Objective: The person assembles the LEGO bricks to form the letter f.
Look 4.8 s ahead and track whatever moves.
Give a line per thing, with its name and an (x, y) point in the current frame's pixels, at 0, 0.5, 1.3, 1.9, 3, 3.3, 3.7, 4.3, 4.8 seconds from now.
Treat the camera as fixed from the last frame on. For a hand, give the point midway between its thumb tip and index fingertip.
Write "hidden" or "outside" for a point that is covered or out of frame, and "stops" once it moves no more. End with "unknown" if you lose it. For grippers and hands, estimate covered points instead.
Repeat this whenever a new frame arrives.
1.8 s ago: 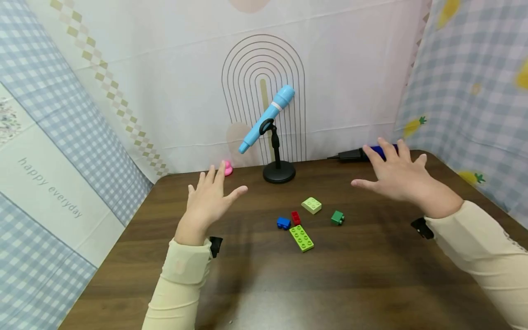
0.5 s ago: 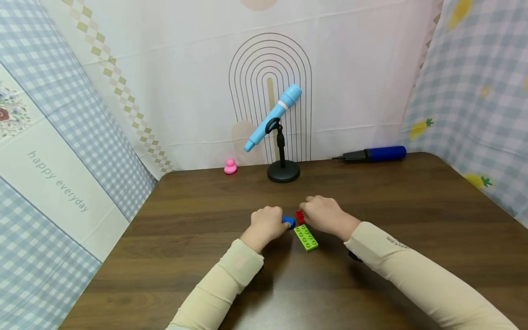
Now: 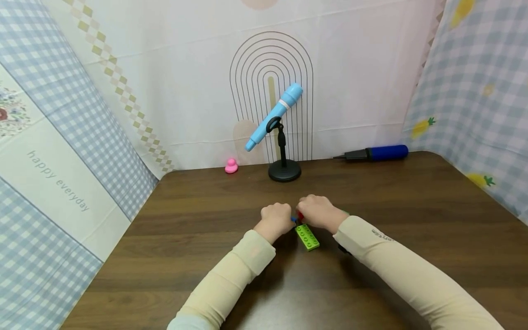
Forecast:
small red LEGO brick: (300, 217) (306, 217) (305, 218) (300, 214) (289, 216) stops
right hand: (303, 219) (310, 218) (312, 222) (301, 217) (291, 218) stops

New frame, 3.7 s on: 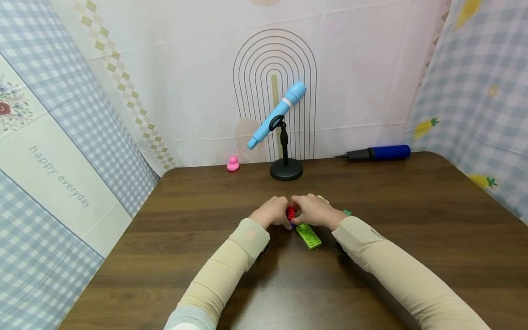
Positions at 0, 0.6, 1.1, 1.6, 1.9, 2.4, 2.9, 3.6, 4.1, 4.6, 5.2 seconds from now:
long flat lime green LEGO plate: (309, 236) (309, 236) (309, 236) (309, 236) (309, 236) (309, 236) (308, 236) (309, 222) (307, 211) (301, 210) (296, 211)
right hand: (293, 216) (295, 217) (295, 217) (294, 218) (294, 218) (303, 217) (310, 235) (316, 227) (311, 216) (305, 214) (300, 214)

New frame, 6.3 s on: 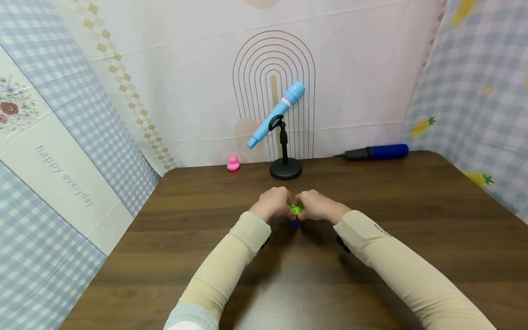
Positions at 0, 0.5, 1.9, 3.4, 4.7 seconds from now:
small dark green LEGO brick: (345, 216) (345, 216) (342, 212) (312, 201) (295, 203)
right hand: (299, 213) (317, 208) (343, 214) (314, 203) (295, 205)

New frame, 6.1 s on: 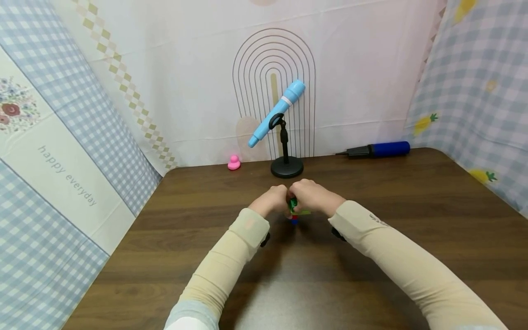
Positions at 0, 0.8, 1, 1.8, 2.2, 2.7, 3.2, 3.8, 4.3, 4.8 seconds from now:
pale green curved LEGO brick: (320, 201) (320, 201) (320, 201) (320, 201) (320, 201) (319, 200) (320, 202) (325, 206) (335, 212) (334, 212)
right hand: (294, 206) (294, 208) (295, 208) (295, 208) (305, 195) (323, 195) (325, 199) (328, 207) (328, 207) (333, 213)

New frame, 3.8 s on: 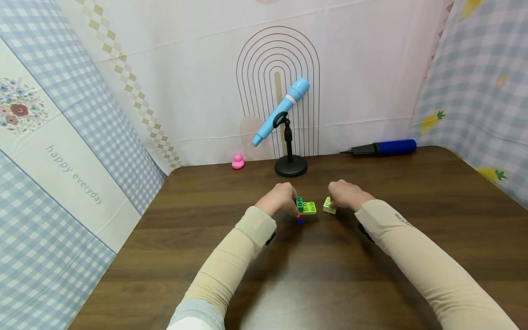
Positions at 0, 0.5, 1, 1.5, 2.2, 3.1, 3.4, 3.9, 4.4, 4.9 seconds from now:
pale green curved LEGO brick: (330, 205) (340, 212) (339, 212) (333, 204) (323, 197) (307, 197) (304, 197) stops
right hand: (333, 207) (332, 207) (338, 213) (332, 206) (324, 199) (307, 200) stops

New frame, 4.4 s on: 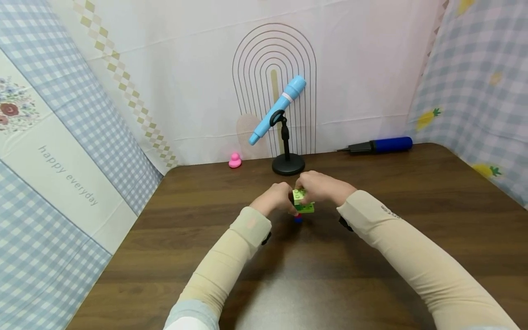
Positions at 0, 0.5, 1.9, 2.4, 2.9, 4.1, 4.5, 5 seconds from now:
right hand: (302, 200) (301, 200) (301, 201) (303, 202) (310, 208) (313, 208) (315, 206) (317, 205)

